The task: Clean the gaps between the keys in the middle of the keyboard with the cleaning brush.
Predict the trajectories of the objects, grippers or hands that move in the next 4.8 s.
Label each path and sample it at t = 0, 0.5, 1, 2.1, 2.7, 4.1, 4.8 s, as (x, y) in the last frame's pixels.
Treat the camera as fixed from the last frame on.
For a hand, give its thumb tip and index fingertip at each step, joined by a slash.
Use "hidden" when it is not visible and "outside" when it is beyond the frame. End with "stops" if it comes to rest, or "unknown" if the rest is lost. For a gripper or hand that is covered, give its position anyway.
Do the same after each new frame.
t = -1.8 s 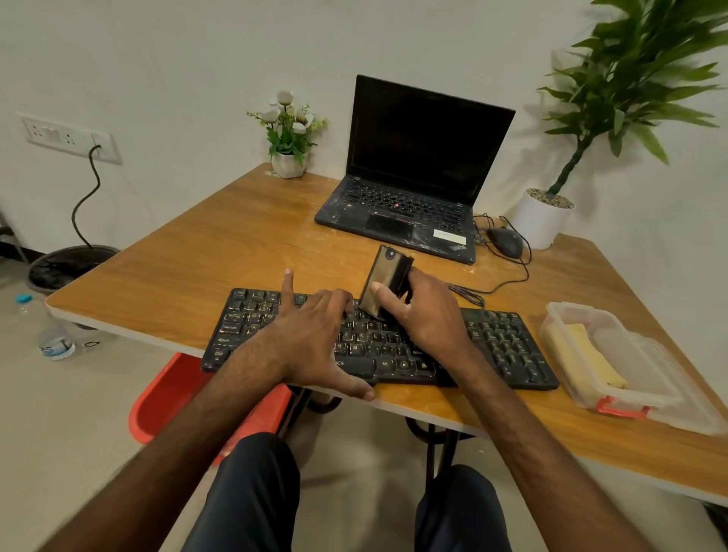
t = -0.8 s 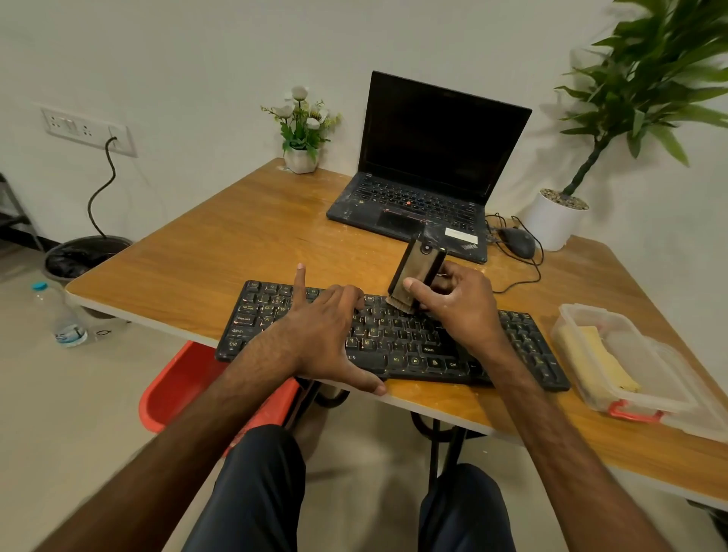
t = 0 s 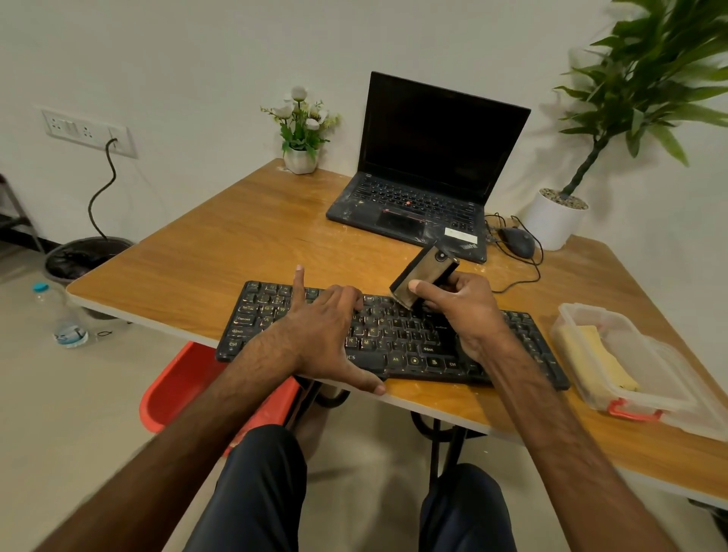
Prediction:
black and grey cleaning brush: (424, 275) (417, 276) (413, 271) (412, 278) (401, 276) (406, 280) (390, 273)
left hand: (384, 384)/(359, 305) (384, 385)/(360, 304) (384, 384)/(361, 303) (387, 383)/(363, 290) (385, 383)/(362, 293) (405, 282)/(393, 260) (378, 258)/(406, 274)
right hand: (412, 284)/(417, 274) (407, 281)/(411, 273) (401, 280)/(407, 269) (401, 289)/(413, 271) (396, 290)/(407, 271) (413, 299)/(414, 275) (422, 275)/(407, 261)

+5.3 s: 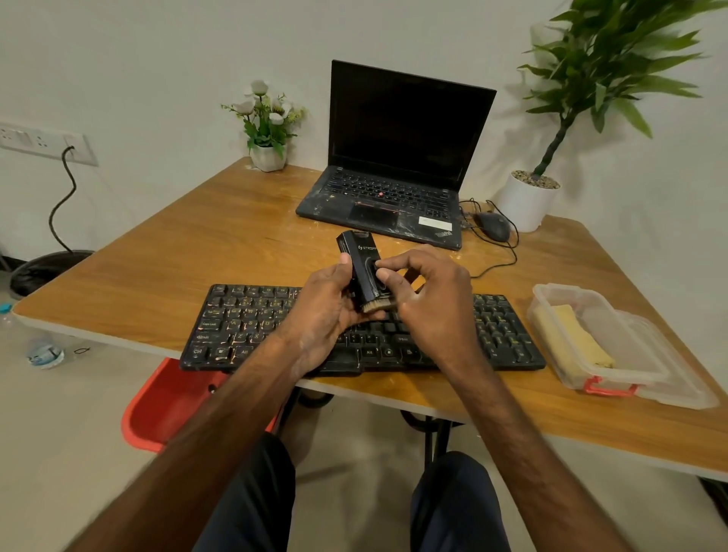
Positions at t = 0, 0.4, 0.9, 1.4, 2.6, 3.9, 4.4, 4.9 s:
black and grey cleaning brush: (364, 269) (369, 271) (374, 273) (370, 273) (390, 273) (382, 272) stops
left hand: (346, 254)/(377, 269) (352, 252)/(386, 270) (357, 254)/(394, 271) (353, 258)/(390, 268) (373, 319)/(367, 268) (353, 303)/(347, 270) (351, 296)/(346, 259) (354, 298)/(355, 261)
right hand: (381, 271)/(380, 263) (381, 272)/(385, 271) (387, 271)/(389, 269) (383, 302)/(376, 272) (386, 285)/(387, 286) (369, 272)/(367, 274) stops

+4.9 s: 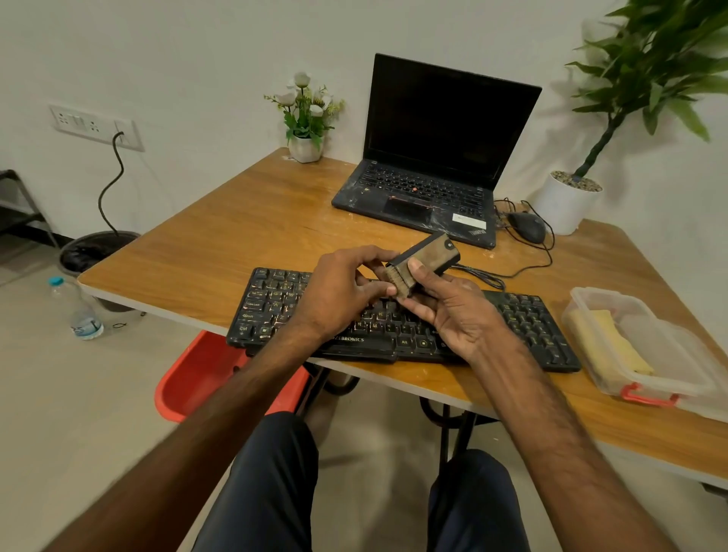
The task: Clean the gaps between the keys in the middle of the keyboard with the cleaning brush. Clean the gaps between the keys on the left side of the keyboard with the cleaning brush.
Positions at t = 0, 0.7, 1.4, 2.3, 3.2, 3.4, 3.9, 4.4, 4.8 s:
black and grey cleaning brush: (421, 264) (411, 265) (413, 276) (394, 312) (385, 311) (320, 317) (343, 303) (319, 309) (279, 322)
left hand: (392, 289)/(394, 252) (341, 369)/(334, 254) (299, 367)/(294, 255) (297, 361)/(289, 254) (302, 358)/(289, 254) (303, 357)/(288, 254) (291, 364)/(282, 259) (265, 374)/(280, 263) (274, 371)/(276, 261)
right hand: (411, 266)/(404, 268) (391, 280)/(410, 258) (393, 293)/(409, 268) (377, 335)/(399, 308) (361, 324)/(395, 317) (300, 337)/(340, 319) (319, 318)/(356, 300) (293, 328)/(329, 307) (260, 343)/(296, 313)

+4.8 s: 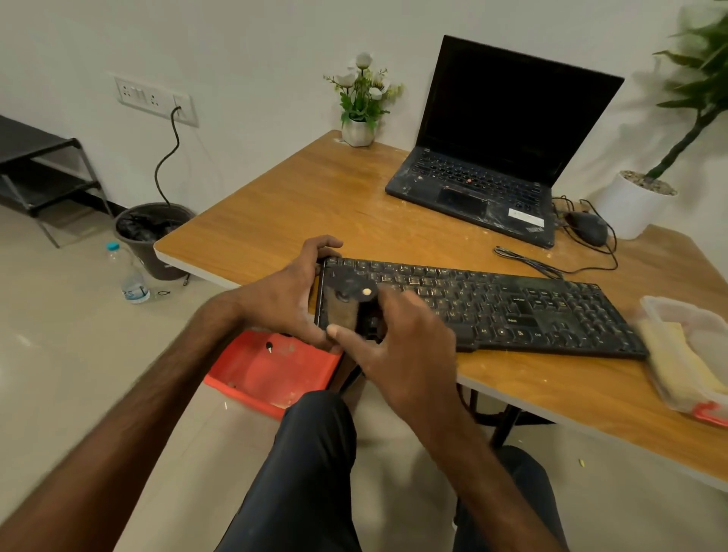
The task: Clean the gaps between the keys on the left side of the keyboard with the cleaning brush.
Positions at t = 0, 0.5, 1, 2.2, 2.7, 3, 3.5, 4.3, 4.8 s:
black and grey cleaning brush: (349, 304) (392, 303) (347, 296) (393, 291) (474, 287) (388, 292) (352, 286) (411, 275) (418, 294)
left hand: (335, 350)/(340, 244) (339, 351)/(342, 244) (335, 357)/(342, 247) (343, 356)/(347, 248) (348, 354)/(345, 249) (355, 352)/(347, 250) (361, 346)/(356, 262) (363, 353)/(347, 250) (362, 353)/(349, 250)
right hand: (332, 322)/(364, 296) (373, 321)/(409, 302) (323, 318)/(365, 300) (367, 304)/(408, 292) (445, 297)/(484, 292) (366, 303)/(402, 291) (333, 303)/(375, 290) (390, 284)/(426, 271) (395, 306)/(430, 296)

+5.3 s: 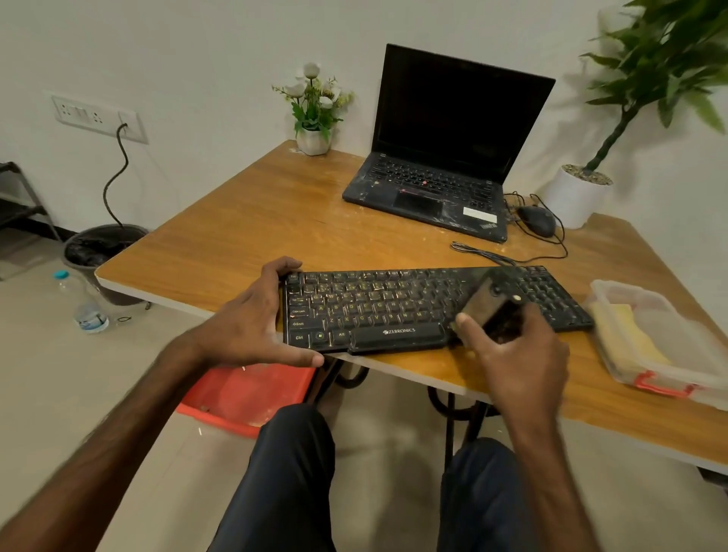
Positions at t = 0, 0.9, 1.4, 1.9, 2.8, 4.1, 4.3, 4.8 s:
black and grey cleaning brush: (490, 307) (323, 292) (292, 293) (306, 282) (333, 275) (359, 275) (347, 280) (393, 274)
left hand: (319, 362)/(302, 260) (294, 367)/(298, 257) (299, 365)/(304, 267) (301, 363)/(304, 262) (299, 363)/(298, 258) (311, 367)/(307, 260) (323, 366)/(308, 257) (336, 365)/(315, 259)
right hand: (458, 315)/(490, 311) (302, 311)/(337, 294) (277, 313)/(297, 286) (291, 300)/(315, 272) (311, 293)/(336, 264) (339, 291)/(366, 268) (328, 293)/(357, 275) (374, 283)/(404, 271)

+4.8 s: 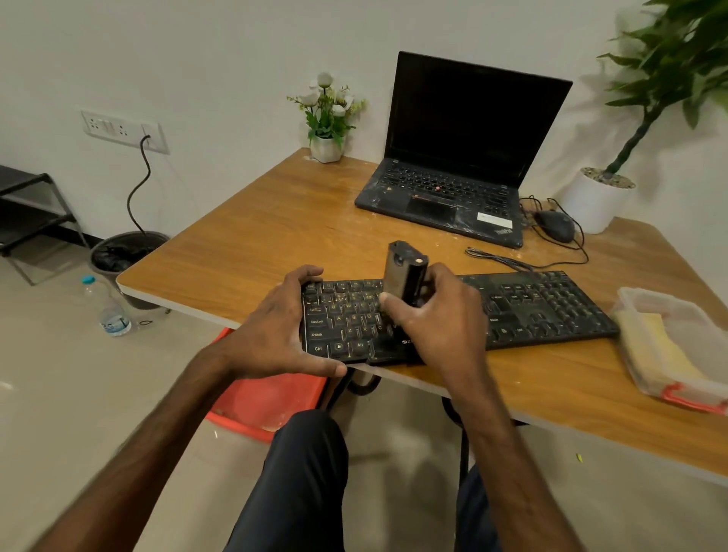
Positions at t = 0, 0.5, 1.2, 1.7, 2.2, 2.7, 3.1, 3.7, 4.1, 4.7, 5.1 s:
black and grey cleaning brush: (404, 281) (436, 267) (456, 261) (448, 273) (388, 323) (327, 321) (421, 284) (443, 259) (438, 254) (425, 259) (430, 249)
right hand: (385, 291)/(415, 279) (414, 283)/(441, 258) (433, 276)/(459, 254) (426, 291)/(445, 265) (367, 340)/(395, 319) (313, 342)/(347, 322) (398, 300)/(427, 283) (425, 275)/(443, 254) (421, 272)/(440, 249) (412, 277)/(427, 249) (413, 269)/(433, 242)

